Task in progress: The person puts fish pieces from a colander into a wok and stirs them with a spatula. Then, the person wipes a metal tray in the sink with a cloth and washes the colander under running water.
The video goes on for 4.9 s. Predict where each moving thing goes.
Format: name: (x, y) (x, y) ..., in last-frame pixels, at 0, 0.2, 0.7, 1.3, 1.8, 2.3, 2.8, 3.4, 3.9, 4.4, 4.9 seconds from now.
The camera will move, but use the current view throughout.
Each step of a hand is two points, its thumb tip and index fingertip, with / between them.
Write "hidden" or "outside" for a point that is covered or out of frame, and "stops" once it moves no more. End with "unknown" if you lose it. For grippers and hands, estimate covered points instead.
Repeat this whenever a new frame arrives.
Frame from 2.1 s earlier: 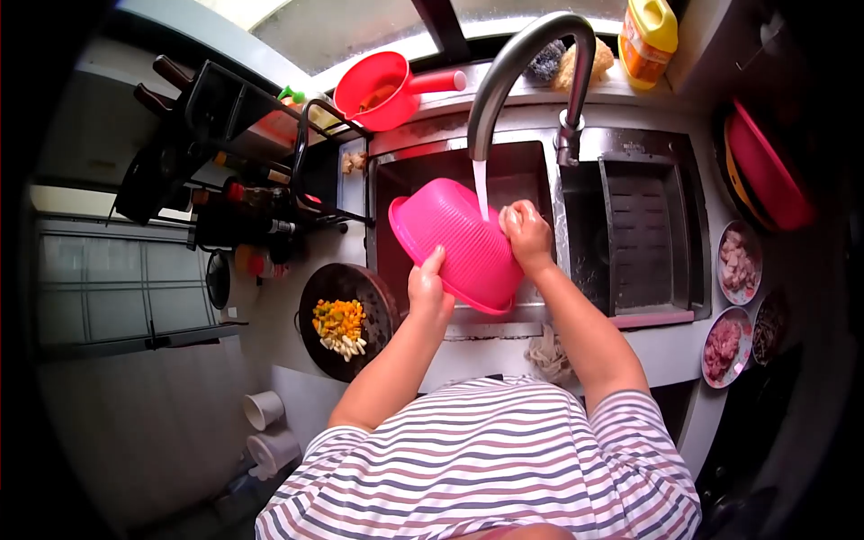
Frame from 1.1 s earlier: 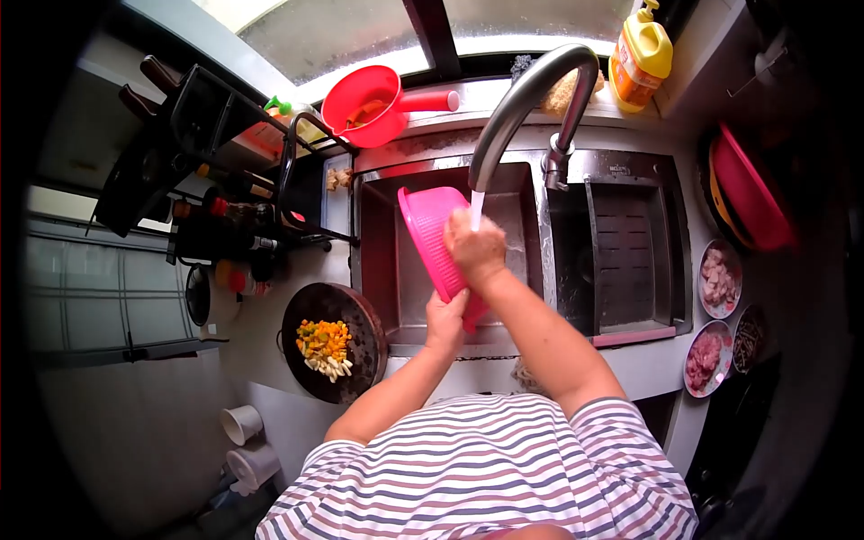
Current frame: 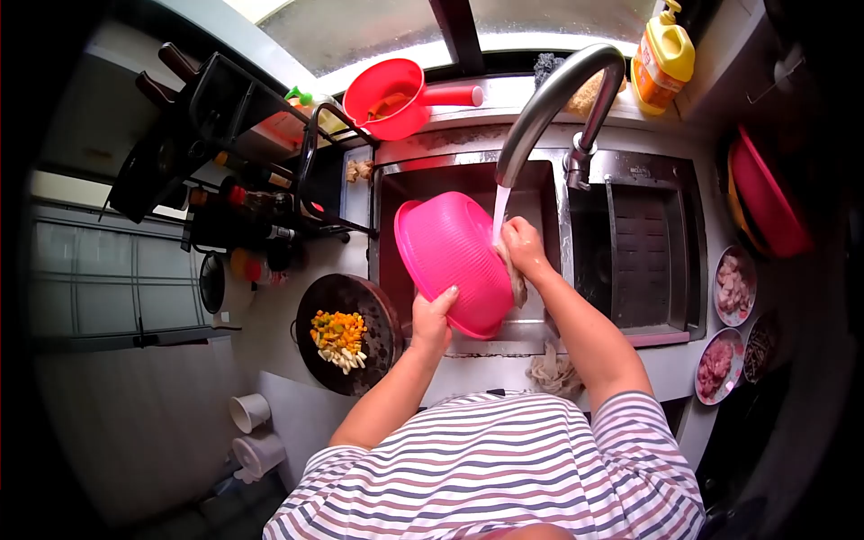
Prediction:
pink plastic colander: (455, 261) (454, 253) (462, 269) (450, 262) (457, 263) (448, 251) (458, 283) (458, 267) (452, 260) (459, 261) (464, 264)
small beige dishcloth: (514, 277) (511, 268) (503, 245) hidden hidden (477, 239) (512, 250) (525, 247) (528, 273) (527, 257) (536, 267)
left hand: (456, 290)/(453, 271) (472, 281)/(468, 261) (416, 278)/(432, 273) (444, 268)/(446, 257) (464, 267)/(466, 253) (420, 244)/(439, 237) (396, 276)/(409, 267) (412, 262)/(424, 255) (406, 266)/(415, 259) (422, 286)/(428, 277) (417, 287)/(430, 282)
right hand: (499, 229)/(503, 224) (469, 239)/(477, 230) (498, 225)/(500, 230) (492, 237)/(497, 241) (460, 207)/(468, 204) (454, 271)/(462, 273) (520, 235)/(522, 241) (490, 249)/(494, 251) (478, 251)/(485, 251) (470, 245)/(475, 245) (490, 258)/(497, 259)

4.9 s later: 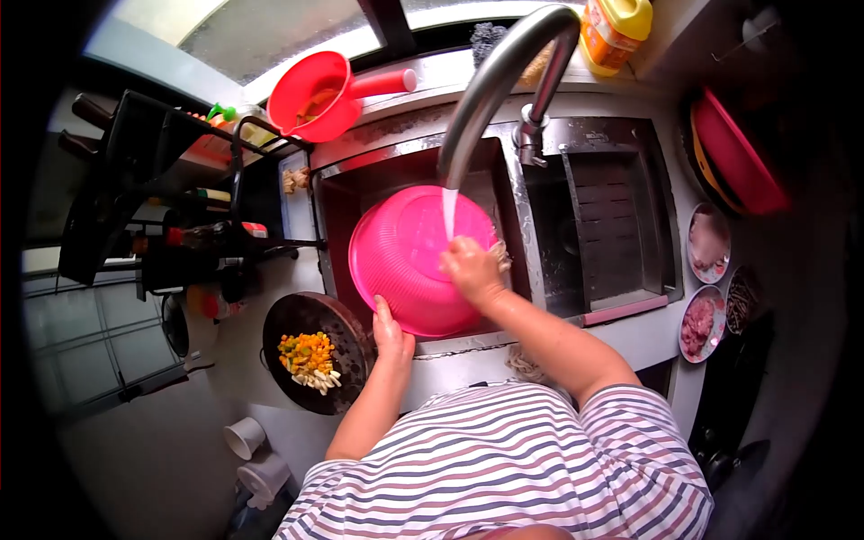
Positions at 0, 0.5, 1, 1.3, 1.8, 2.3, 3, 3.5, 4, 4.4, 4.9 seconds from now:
pink plastic colander: (421, 261) (421, 258) (420, 258) (419, 257) (421, 265) (411, 265) (393, 237) (414, 260) (406, 255) (416, 243) (413, 241)
small beige dishcloth: (498, 255) (488, 254) (478, 253) (474, 285) (473, 226) (466, 285) (455, 286) (466, 279) (478, 271) (499, 283) (469, 200)
left hand: (376, 294)/(389, 286) (372, 286)/(382, 280) (366, 274)/(378, 272) (370, 276)/(379, 274) (356, 280)/(370, 272) (362, 295)/(380, 284) (412, 275)/(407, 263) (391, 274)/(394, 260) (367, 261)/(375, 250) (375, 244)/(386, 236) (419, 260)/(411, 243)
right hand: (447, 253)/(454, 252) (464, 186)/(474, 188) (432, 286)/(440, 284) (401, 211)/(410, 205) (476, 203)/(479, 213) (469, 243)/(473, 249) (464, 256)/(467, 262) (462, 220)/(467, 225) (463, 211)/(473, 216) (426, 269)/(435, 272) (459, 222)/(464, 225)

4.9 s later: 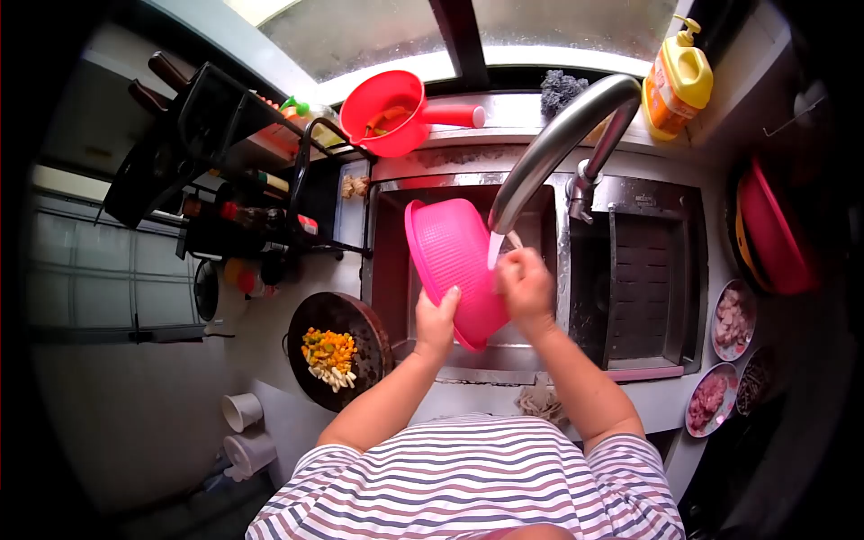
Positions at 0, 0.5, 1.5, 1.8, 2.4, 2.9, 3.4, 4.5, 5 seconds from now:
pink plastic colander: (455, 270) (449, 283) (446, 304) (433, 296) (464, 299) (416, 290) (443, 292) (475, 289) (517, 345)
small beige dishcloth: (514, 243) (500, 274) (513, 297) (519, 306) (548, 281) (529, 309) (529, 309) hidden hidden
left hand: (456, 289)/(453, 271) (436, 314)/(435, 295) (415, 298)/(422, 287) (432, 299)/(433, 287) (401, 290)/(416, 284) (371, 280)/(374, 264) (381, 283)/(394, 274) (403, 290)/(420, 286) (463, 409)/(453, 403)
right hand: (501, 261)/(505, 264) (497, 241)/(502, 247) (497, 269)/(503, 270) (458, 290)/(467, 291) (493, 286)/(504, 283) (547, 253)/(556, 249) (571, 228)/(583, 210) (510, 281)/(528, 271) (685, 330)/(675, 326)

